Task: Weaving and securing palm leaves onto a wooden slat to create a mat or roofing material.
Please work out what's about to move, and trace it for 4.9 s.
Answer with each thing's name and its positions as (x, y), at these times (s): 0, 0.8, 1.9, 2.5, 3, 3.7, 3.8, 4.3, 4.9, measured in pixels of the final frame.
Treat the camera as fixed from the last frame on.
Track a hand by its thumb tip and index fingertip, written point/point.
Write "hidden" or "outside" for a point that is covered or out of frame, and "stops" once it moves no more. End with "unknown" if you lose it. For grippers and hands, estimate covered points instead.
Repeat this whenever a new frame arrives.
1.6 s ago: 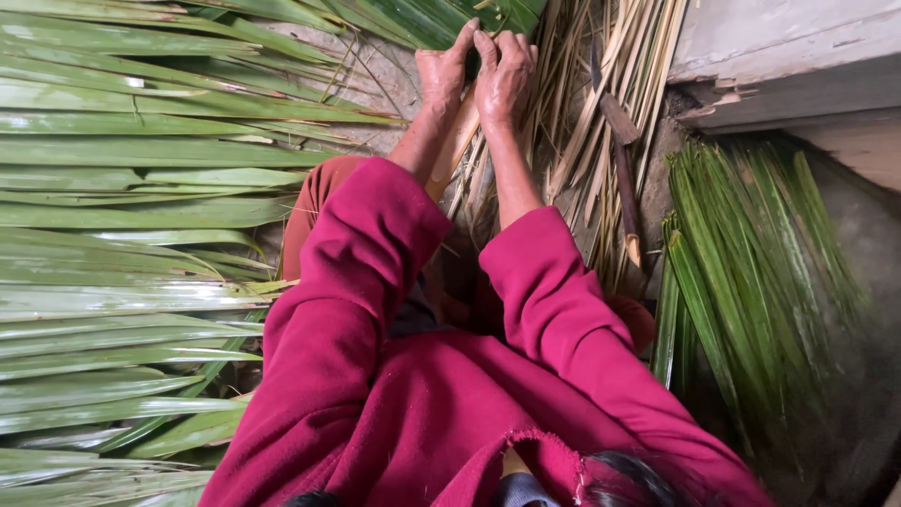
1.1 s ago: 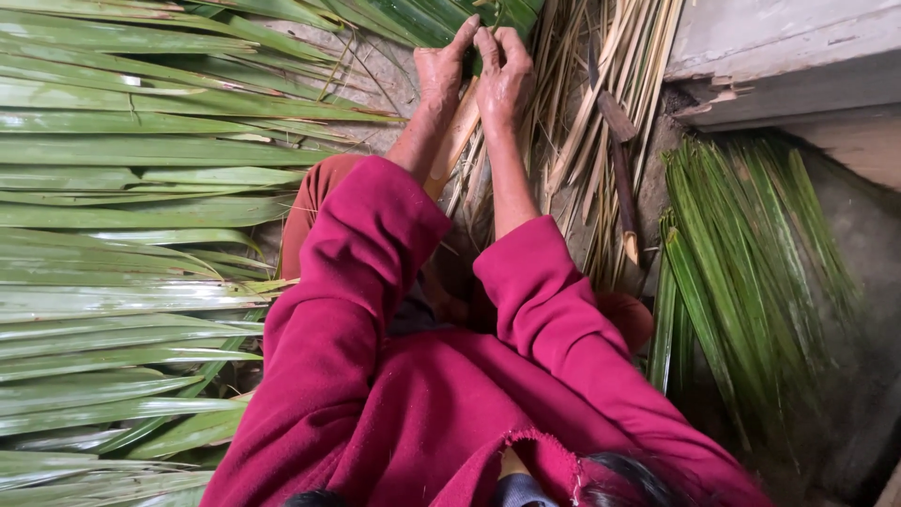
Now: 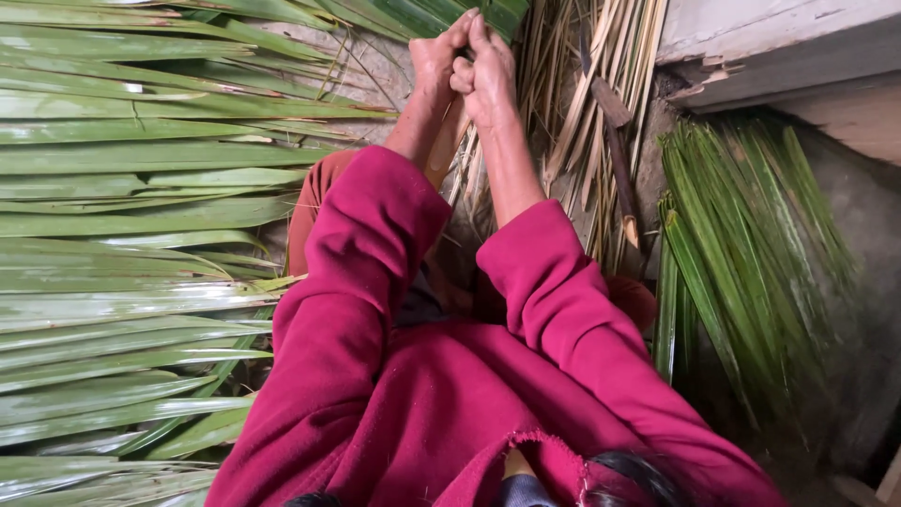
palm leaf panel on a bamboo slat: (448, 11) (450, 16) (435, 3) (435, 31) (435, 31) (435, 31) (435, 31) (435, 31) (449, 7)
long green palm leaf: hidden hidden hidden (675, 196) (708, 251) (520, 177) (512, 172) (485, 167) (480, 116)
long green palm leaf: hidden hidden hidden hidden hidden (693, 249) (700, 255) (497, 158) (494, 96)
left hand: (468, 22)/(468, 14) (465, 17)/(463, 42) outside/(395, 9) (412, 72)/(403, 54) (516, 138)/(497, 123) (465, 100)/(483, 91) (458, 93)/(475, 82) (450, 85)/(444, 79) (425, 48)/(432, 55)
right hand: (482, 18)/(466, 28) (475, 28)/(460, 36) outside/(486, 41) (636, 163)/(656, 140) (677, 159)/(683, 150) (659, 225)/(682, 204) (659, 227)/(670, 219) (528, 168)/(546, 139) (514, 101)/(503, 62)

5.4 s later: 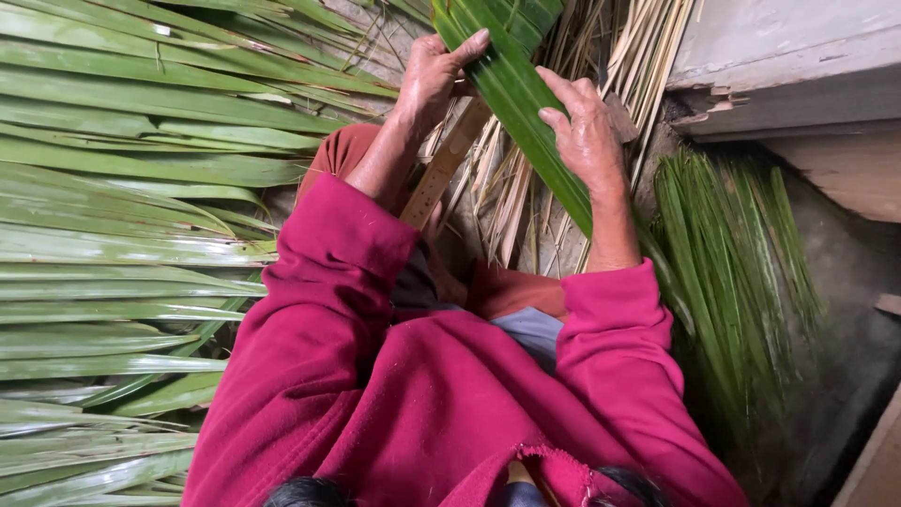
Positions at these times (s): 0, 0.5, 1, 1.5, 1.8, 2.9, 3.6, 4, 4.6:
palm leaf panel on a bamboo slat: (524, 23) (511, 35) (511, 35) (511, 35) (511, 35) (495, 43) (495, 36) (496, 33) (507, 36)
long green palm leaf: (524, 124) (515, 107) (509, 100) (491, 91) (491, 86) (493, 95) (490, 90) (481, 82) (479, 75)
long green palm leaf: (538, 107) (527, 94) (518, 84) (499, 75) (500, 71) (497, 78) (494, 71) (490, 62) (491, 57)
left hand: (482, 40)/(488, 51) (413, 13)/(417, 25) outside/(396, 1) outside (430, 6)/(425, 14) (495, 67)/(491, 66) (488, 64)/(441, 109) (474, 54)/(469, 66) (461, 9)/(447, 6)
right hand: (548, 113)/(545, 71) (539, 111)/(542, 82) (532, 109)/(544, 104) (507, 78)/(522, 108) (503, 70)/(520, 100) (506, 73)/(518, 104) (510, 72)/(530, 102) (511, 71)/(521, 87) (520, 75)/(519, 88)

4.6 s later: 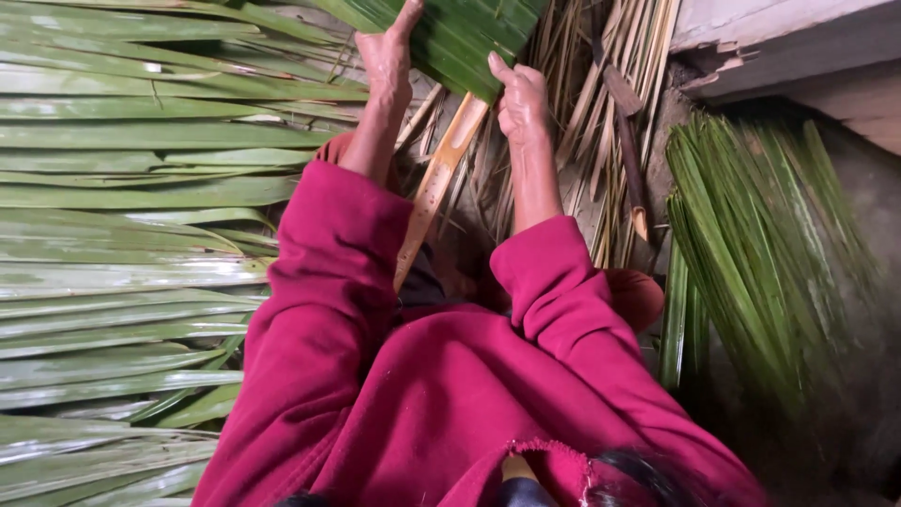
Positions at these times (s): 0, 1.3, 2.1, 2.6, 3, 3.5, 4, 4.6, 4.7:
palm leaf panel on a bamboo slat: (472, 23) (493, 11) (479, 22) (470, 22) (461, 18) (445, 19) stops
long green palm leaf: (450, 68) (428, 76) (455, 54) (454, 55) (442, 37) hidden hidden hidden hidden
long green palm leaf: (456, 48) (433, 54) (464, 38) (463, 39) (452, 27) hidden hidden hidden hidden
left hand: (417, 3)/(405, 3) (400, 32)/(407, 41) outside/(406, 32) outside/(399, 32) (480, 33)/(469, 43) (476, 38)/(469, 40) (472, 34)/(466, 38) (470, 29)/(465, 32) (470, 29)/(465, 31)
right hand: (494, 61)/(496, 73) (513, 76)/(505, 72) (514, 62)/(512, 61) (501, 40)/(503, 42) (500, 41)/(498, 37) outside outside (508, 0)/outside (509, 1)/(506, 0)

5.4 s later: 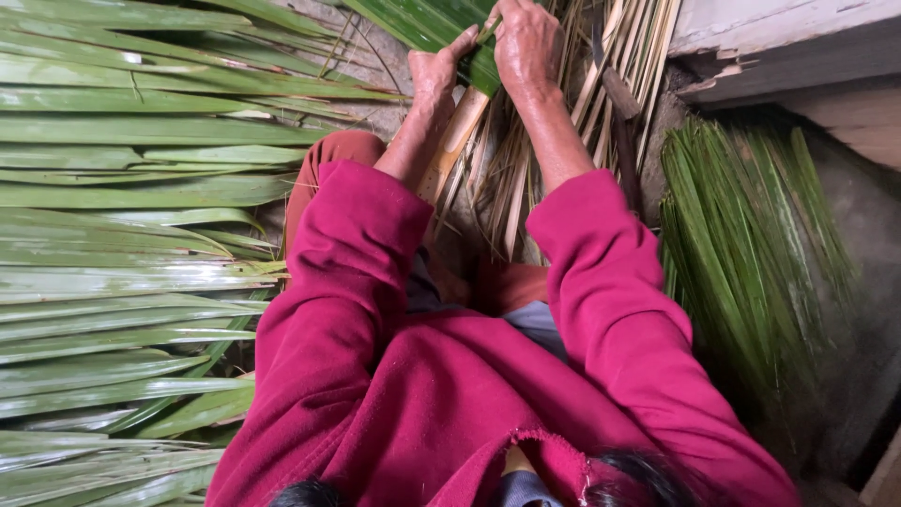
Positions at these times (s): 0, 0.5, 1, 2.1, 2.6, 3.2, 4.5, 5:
palm leaf panel on a bamboo slat: (443, 20) (473, 4) outside outside outside outside outside outside
thin stitching strip: (490, 25) (506, 9) (520, 7) outside outside outside (505, 13) (498, 33)
left hand: (471, 35)/(465, 41) (492, 11)/(487, 18) (506, 8)/(503, 20) outside/(500, 6) outside/(493, 16) (495, 5)/(490, 19) (477, 12)/(467, 51) (462, 40)/outside
right hand: (506, 10)/(496, 17) (537, 21)/outside (528, 47)/(539, 25) (527, 63)/(526, 35) (555, 141)/(559, 120) (513, 66)/(511, 41) (486, 49)/(494, 37) (480, 54)/(486, 47)

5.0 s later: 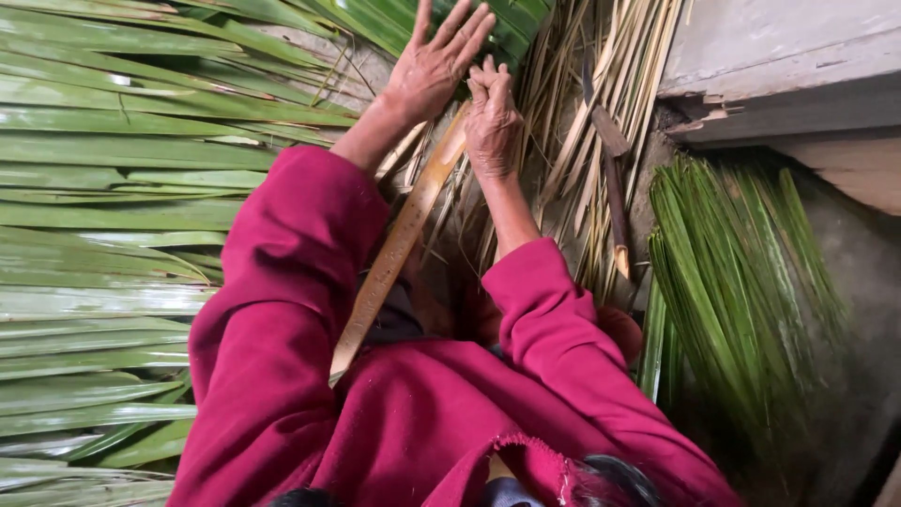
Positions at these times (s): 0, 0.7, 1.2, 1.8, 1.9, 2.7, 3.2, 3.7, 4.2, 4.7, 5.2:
palm leaf panel on a bamboo slat: (465, 25) (462, 35) (464, 34) (463, 41) (466, 42) (462, 49) (461, 53) (458, 39) (441, 44) (443, 37) (450, 20)
curved knife with a wooden handle: (612, 162) (612, 162) (612, 162) (612, 162) (612, 162) (612, 162) (612, 162) (612, 162) (601, 148) (566, 157) (566, 157)
thin stitching strip: (490, 62) (479, 62) (478, 73) (468, 81) (465, 84) (455, 93) (451, 97) (457, 88) hidden hidden hidden
bunch of dried tan strips: (633, 73) (633, 73) (633, 73) (633, 73) (633, 73) (633, 73) (633, 73) (633, 73) (633, 73) (633, 73) (701, 141)
left hand: (455, 67)/(487, 13) (462, 71)/(487, 24) (465, 77)/(490, 27) (473, 78)/(491, 27) (472, 79)/(490, 26) (471, 91)/(492, 28) (474, 90)/(493, 28) (476, 76)/(493, 24) (460, 68)/(488, 21) (469, 64)/(490, 21) (446, 65)/(490, 20)
right hand: (472, 81)/(478, 75) (463, 86)/(468, 72) (460, 88)/(473, 75) (456, 92)/(464, 91) (455, 94)/(463, 91) (443, 103)/(453, 108) (441, 102)/(454, 111) (449, 82)/(460, 91) (576, 103)/(606, 91) (580, 113)/(595, 109) (663, 141)/(659, 138)

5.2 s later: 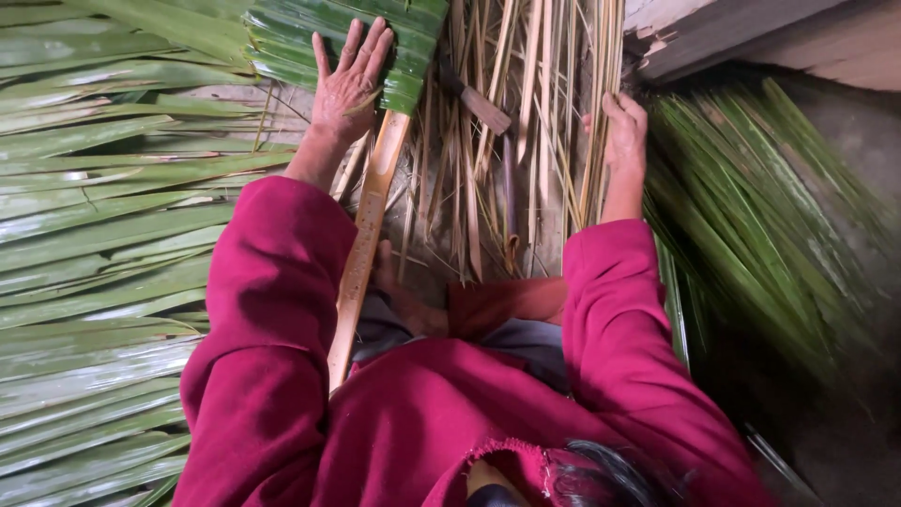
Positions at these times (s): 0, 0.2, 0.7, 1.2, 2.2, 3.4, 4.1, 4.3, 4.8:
palm leaf panel on a bamboo slat: (349, 42) (348, 39) (350, 44) (345, 43) (348, 9) outside (358, 11) (362, 7) (359, 2)
bunch of dried tan strips: (602, 99) (604, 94) (580, 66) (583, 72) (586, 16) outside (590, 4) outside (564, 3)
left hand: (361, 86)/(387, 30) (362, 84)/(386, 30) (373, 78)/(389, 28) (371, 73)/(384, 23) (374, 77)/(389, 23) (372, 84)/(391, 19) (380, 77)/(395, 19) (382, 78)/(396, 17) (382, 86)/(395, 21)
right hand: (607, 96)/(603, 93) (610, 98)/(606, 92) (577, 90)/(574, 76) (569, 89)/(587, 75) (580, 24)/(584, 38) outside (578, 22)/outside outside outside

